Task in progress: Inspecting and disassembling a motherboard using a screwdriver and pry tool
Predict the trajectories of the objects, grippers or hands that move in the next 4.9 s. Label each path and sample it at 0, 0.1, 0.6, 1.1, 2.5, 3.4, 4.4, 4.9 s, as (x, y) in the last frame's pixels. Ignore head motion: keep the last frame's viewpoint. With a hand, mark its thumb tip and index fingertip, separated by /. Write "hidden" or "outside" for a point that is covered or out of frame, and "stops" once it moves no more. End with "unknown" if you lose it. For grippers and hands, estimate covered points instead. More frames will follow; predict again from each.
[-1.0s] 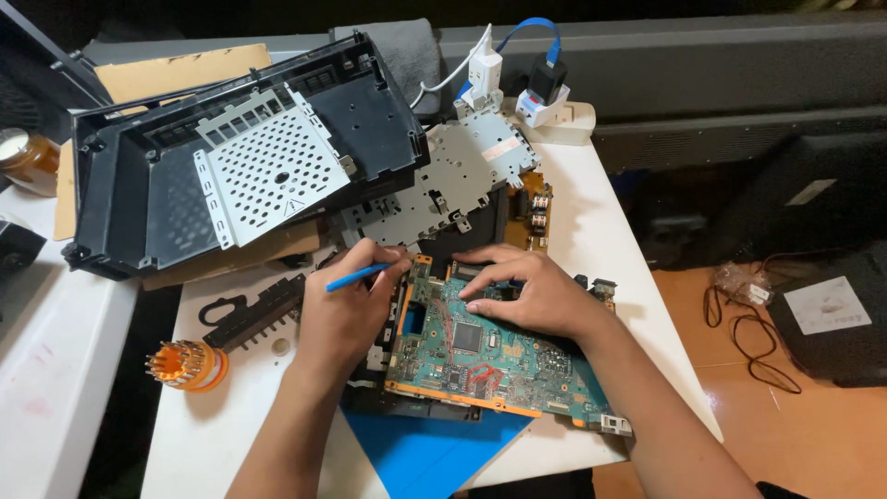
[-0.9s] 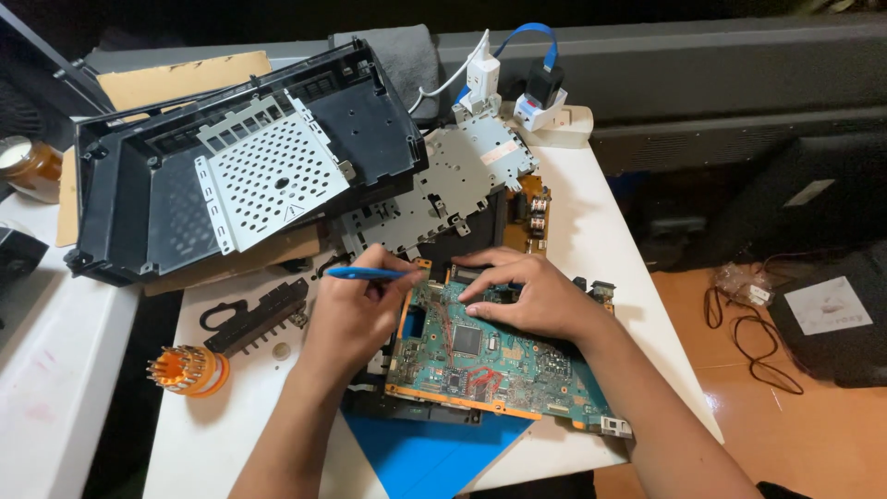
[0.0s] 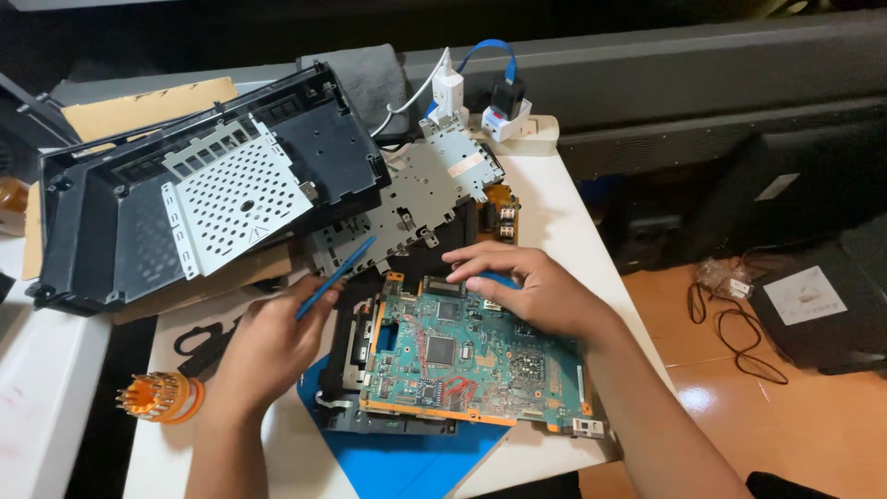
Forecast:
blue plastic pry tool: (335, 276) (328, 290) (299, 285) (301, 291) stops
green motherboard with orange edges: (478, 356) (477, 359) (477, 359) (478, 359) (478, 350) (452, 326) (462, 334) (451, 330)
left hand: (331, 300)/(337, 298) (327, 301)/(321, 293) (296, 301)/(293, 291) (304, 308)/(297, 300) (380, 322)/(377, 313) (334, 292)/(349, 303) (358, 319)/(351, 316) (339, 313)/(339, 313)
right hand: (470, 284)/(450, 281) (498, 273)/(476, 263) (529, 298)/(517, 267) (521, 316)/(503, 294) (560, 257)/(532, 254) (553, 261)/(544, 228) (631, 375)/(595, 400) (617, 374)/(596, 373)

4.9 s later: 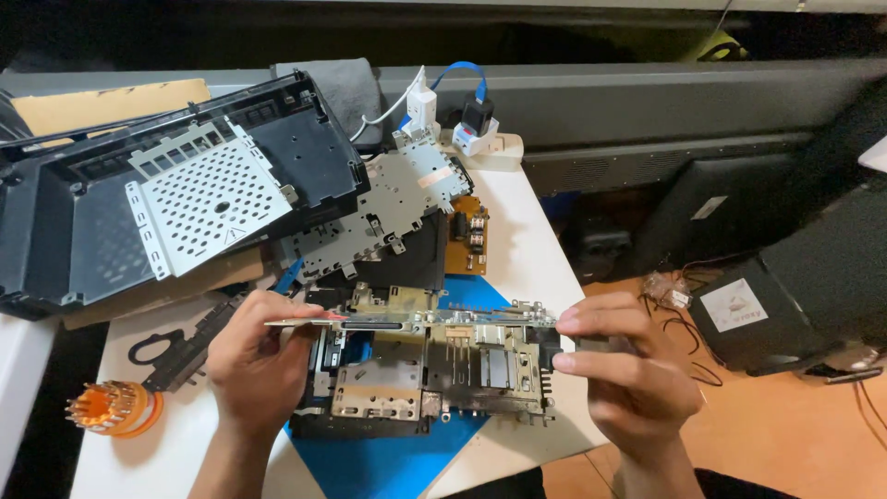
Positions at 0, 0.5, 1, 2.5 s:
green motherboard with orange edges: (432, 322) (430, 331) (415, 348) (435, 313)
left hand: (317, 311)/(318, 310) (314, 317)/(304, 316) (297, 314)/(286, 324) (336, 307)/(346, 305)
right hand: (580, 360)/(562, 359) (568, 349)/(600, 330) (548, 359)/(534, 329) (540, 280)/(527, 257)

